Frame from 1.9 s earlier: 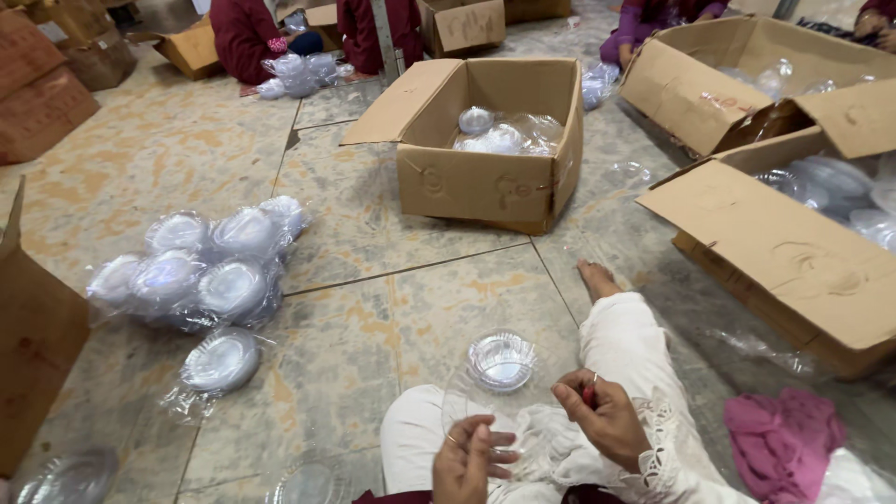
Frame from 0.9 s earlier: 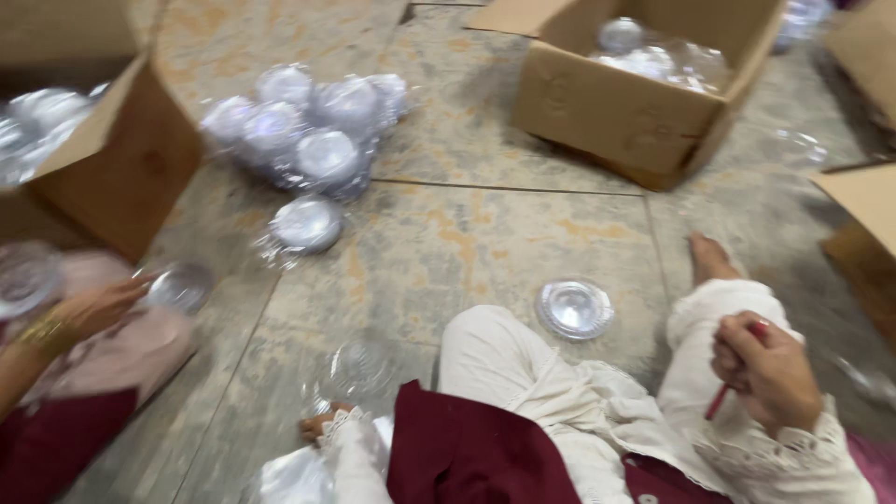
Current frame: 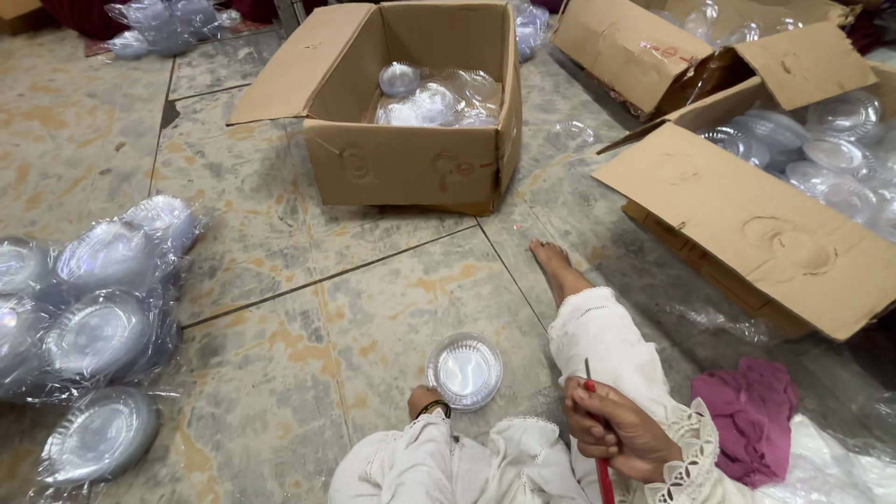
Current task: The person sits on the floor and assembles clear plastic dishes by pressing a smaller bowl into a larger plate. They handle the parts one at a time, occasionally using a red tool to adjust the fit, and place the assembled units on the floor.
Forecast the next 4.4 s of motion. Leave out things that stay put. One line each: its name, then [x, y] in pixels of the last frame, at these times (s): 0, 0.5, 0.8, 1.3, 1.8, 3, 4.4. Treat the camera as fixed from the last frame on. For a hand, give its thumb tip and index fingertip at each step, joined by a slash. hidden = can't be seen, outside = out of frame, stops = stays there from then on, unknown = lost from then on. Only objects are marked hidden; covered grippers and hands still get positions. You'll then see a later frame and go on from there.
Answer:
red-handled knife: [596, 437] [601, 453] [592, 428] [503, 484] [618, 477] [611, 452] [627, 412]
clear ribbed plastic plate: [465, 371] [445, 372] [421, 442] [376, 500] outside outside outside
left hand: [435, 391]/[424, 393] [390, 382]/[394, 379] [343, 463]/[350, 450] outside outside outside [409, 422]/[410, 420]
right hand: [581, 392]/[581, 408] [580, 403]/[581, 416] [552, 423]/[554, 407] [485, 436]/[459, 444] [626, 475]/[584, 440] [587, 478]/[592, 463] [620, 366]/[621, 379]

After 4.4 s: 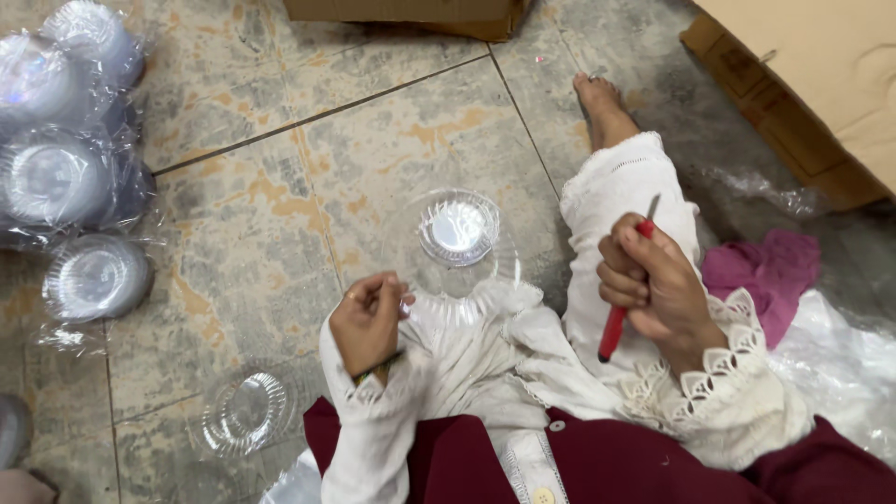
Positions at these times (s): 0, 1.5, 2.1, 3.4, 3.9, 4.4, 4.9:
red-handled knife: [629, 283] [559, 411] [580, 446] [620, 480] [609, 473] [615, 476] outside
clear ribbed plastic plate: [451, 260] outside outside outside outside outside outside
left hand: [390, 282]/[392, 278] outside outside outside outside outside outside
right hand: [631, 233]/[630, 247] outside/[553, 416] outside/[538, 452] outside/[629, 475] outside/[617, 471] outside/[623, 476] outside/[597, 494]

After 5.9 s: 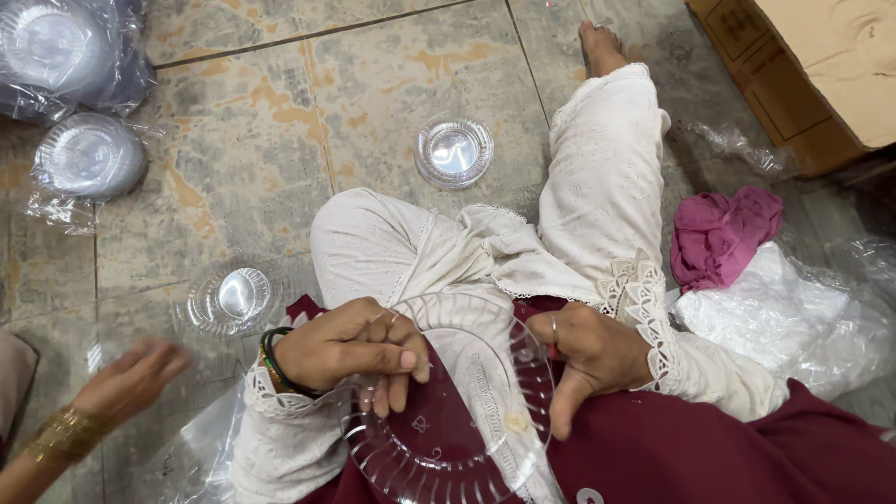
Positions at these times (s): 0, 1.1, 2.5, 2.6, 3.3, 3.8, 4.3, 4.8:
red-handled knife: [552, 349] [547, 309] [544, 271] [539, 268] [527, 253] [524, 238] [507, 236] [484, 248]
clear ribbed plastic plate: [448, 400] [443, 347] [435, 277] [432, 273] [425, 226] [421, 208] [412, 198] [401, 191]
left hand: [409, 356]/[415, 377] [393, 321]/[410, 337] [389, 285]/[412, 285] [386, 283]/[409, 281] [391, 260]/[409, 248] [401, 251]/[415, 238] [403, 242]/[413, 226] [407, 236]/[409, 213]
right hand: [570, 439]/[553, 350] [547, 397]/[534, 308] [528, 354]/[546, 275] [525, 339]/[539, 277] [504, 301]/[519, 255] [491, 285]/[523, 250] [474, 281]/[508, 238] [461, 268]/[483, 246]

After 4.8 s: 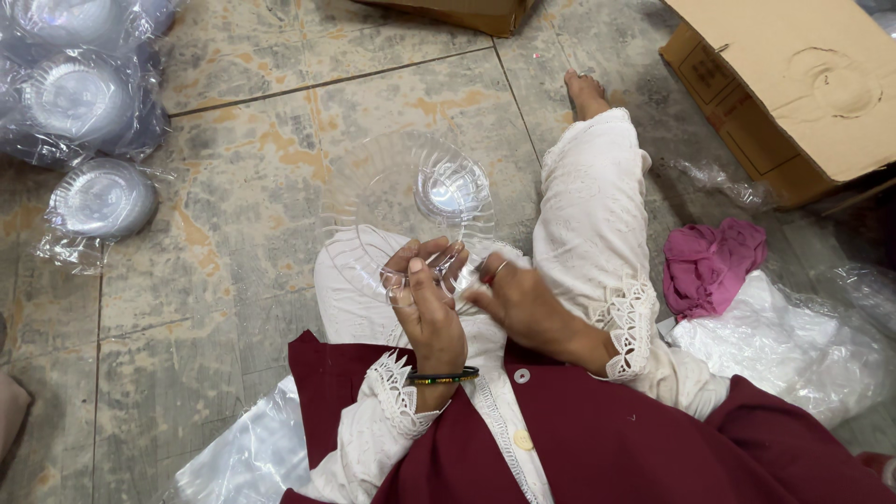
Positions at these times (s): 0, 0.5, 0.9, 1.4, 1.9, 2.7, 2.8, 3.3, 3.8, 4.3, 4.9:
red-handled knife: [487, 277] [536, 212] [489, 240] [459, 251] [528, 198] [572, 186] [574, 185] [572, 182] [526, 215] [504, 221] [489, 246]
clear ribbed plastic plate: [407, 224] [441, 238] [399, 239] [369, 224] [323, 198] [378, 208] stops
clear ribbed plastic plate: [452, 188] [452, 188] [452, 188] [452, 188] [452, 188] [447, 172] [454, 169] [439, 146] [435, 186] [409, 258] [395, 254]
left hand: [415, 266]/[415, 244] [385, 264]/[403, 225] [361, 255]/[379, 247] [365, 259]/[372, 240] [311, 193]/[311, 201] [431, 174]/[410, 165] [432, 168]/[422, 168] [389, 159]/[392, 167] [377, 191]/[389, 175] [364, 249]/[379, 244] [351, 251]/[364, 242]
right hand: [465, 297]/[486, 275] [489, 204]/[493, 212] [461, 300]/[480, 234] [434, 280]/[456, 247] [501, 207]/[515, 210] [563, 173]/[565, 184] [565, 171]/[567, 182] [555, 169]/[565, 170] [497, 188]/[500, 199] [506, 296]/[487, 220] [481, 300]/[491, 252]

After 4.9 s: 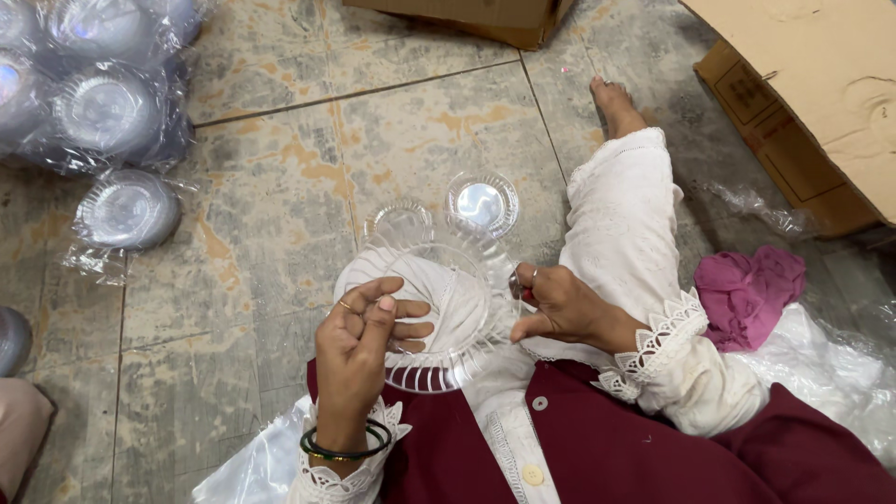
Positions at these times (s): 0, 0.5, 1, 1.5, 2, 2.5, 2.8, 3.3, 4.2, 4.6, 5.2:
red-handled knife: [524, 287] [527, 288] [527, 283] [524, 278] [515, 278] [516, 272] [513, 270] [503, 279] [528, 280] [525, 260] [508, 280]
clear ribbed plastic plate: [431, 304] [432, 303] [427, 281] [424, 267] [422, 257] [427, 250] [423, 247] [421, 249] [422, 236] [433, 285] [430, 317]
left hand: [385, 298]/[396, 285] [389, 299]/[400, 286] [392, 302]/[396, 282] [390, 289]/[394, 270] [403, 287]/[400, 265] [417, 287]/[410, 266] [417, 284]/[412, 263] [416, 282]/[408, 258] [432, 278]/[422, 251] [395, 294]/[411, 274] [383, 327]/[397, 317]
right hand: [515, 346]/[525, 291] [522, 338]/[530, 288] [507, 349]/[527, 287] [501, 315]/[522, 281] [488, 314]/[516, 277] [490, 310]/[519, 269] [485, 305]/[512, 261] [475, 294]/[503, 274] [496, 252]/[498, 259] [488, 255]/[498, 257] [494, 351]/[500, 276]

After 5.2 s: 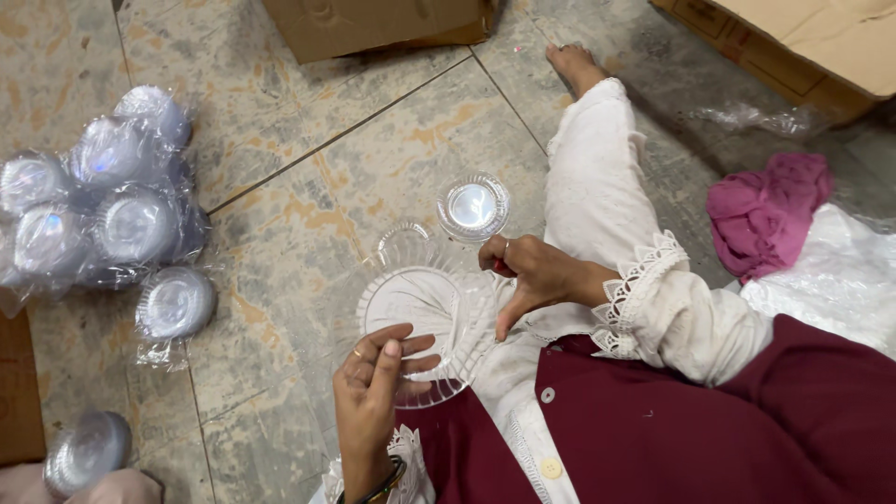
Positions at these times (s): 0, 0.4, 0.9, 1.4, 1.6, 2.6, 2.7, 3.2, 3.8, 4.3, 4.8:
red-handled knife: [500, 266] [495, 282] [491, 278] [487, 271] [485, 268] [475, 270] [504, 264] [502, 254] [496, 282] [490, 271] [486, 276]
clear ribbed plastic plate: [417, 322] [416, 332] [410, 312] [405, 299] [402, 294] [387, 268] [413, 253] [408, 305] [408, 312] [405, 298] [394, 282]
left hand: [392, 342]/[406, 331] [391, 348]/[408, 338] [389, 335]/[404, 323] [389, 325]/[403, 312] [393, 324]/[404, 308] [398, 299]/[402, 276] [414, 291]/[422, 263] [385, 325]/[397, 310] [386, 332]/[399, 317] [391, 324]/[400, 305] [398, 314]/[398, 293]
right hand: [505, 337]/[492, 265] [513, 346]/[504, 286] [495, 336]/[496, 279] [484, 329]/[494, 278] [485, 332]/[495, 276] [460, 303]/[468, 273] [466, 258]/[473, 256] [491, 314]/[485, 246] [494, 333]/[498, 284] [487, 333]/[495, 276] [470, 319]/[484, 273]

